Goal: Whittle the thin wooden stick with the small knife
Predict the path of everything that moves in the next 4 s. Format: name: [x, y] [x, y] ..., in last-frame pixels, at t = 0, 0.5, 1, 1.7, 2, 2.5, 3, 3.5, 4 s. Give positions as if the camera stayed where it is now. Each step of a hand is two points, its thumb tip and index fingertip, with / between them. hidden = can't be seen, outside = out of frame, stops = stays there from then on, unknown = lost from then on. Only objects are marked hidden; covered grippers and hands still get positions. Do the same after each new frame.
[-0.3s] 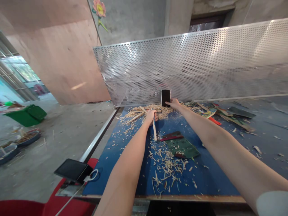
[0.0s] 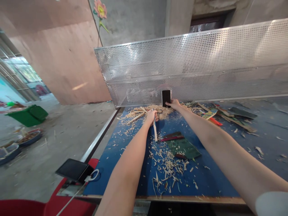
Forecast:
small red-handled knife: [166, 139] [166, 139] [166, 139] [166, 139] [166, 139] [166, 139] [166, 139] [168, 127] [168, 124]
right hand: [163, 104]/[166, 102] [163, 104]/[167, 102] [164, 103]/[170, 98] [162, 104]/[169, 99] [162, 104]/[169, 99] [166, 115]/[164, 111] [166, 139]/[167, 136] [171, 126]/[168, 129] [169, 127]/[166, 120]

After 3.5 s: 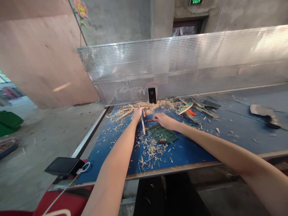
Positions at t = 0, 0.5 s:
right hand: [155, 119]/[153, 122] [153, 120]/[151, 115]

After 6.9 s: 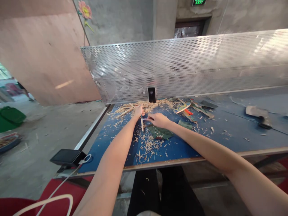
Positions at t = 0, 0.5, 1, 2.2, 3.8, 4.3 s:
small red-handled knife: [148, 119] [150, 128] [148, 122] [150, 122] stops
right hand: [147, 120]/[149, 122] [148, 129]/[152, 129] [148, 123]/[150, 125] stops

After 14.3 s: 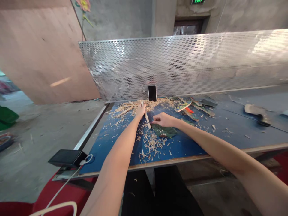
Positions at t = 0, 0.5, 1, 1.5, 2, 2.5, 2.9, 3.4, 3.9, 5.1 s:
small red-handled knife: [153, 122] [155, 119] [154, 120] [151, 119] [151, 121] [153, 123] [155, 123] [155, 116] [160, 108] [157, 113]
right hand: [152, 123]/[159, 124] [153, 120]/[157, 123] [152, 121]/[154, 124] [153, 121]/[149, 120] [152, 122]/[153, 124] [153, 124]/[156, 125] [155, 125]/[157, 125] [155, 120]/[156, 120] [159, 108]/[160, 111] [156, 115]/[156, 116]

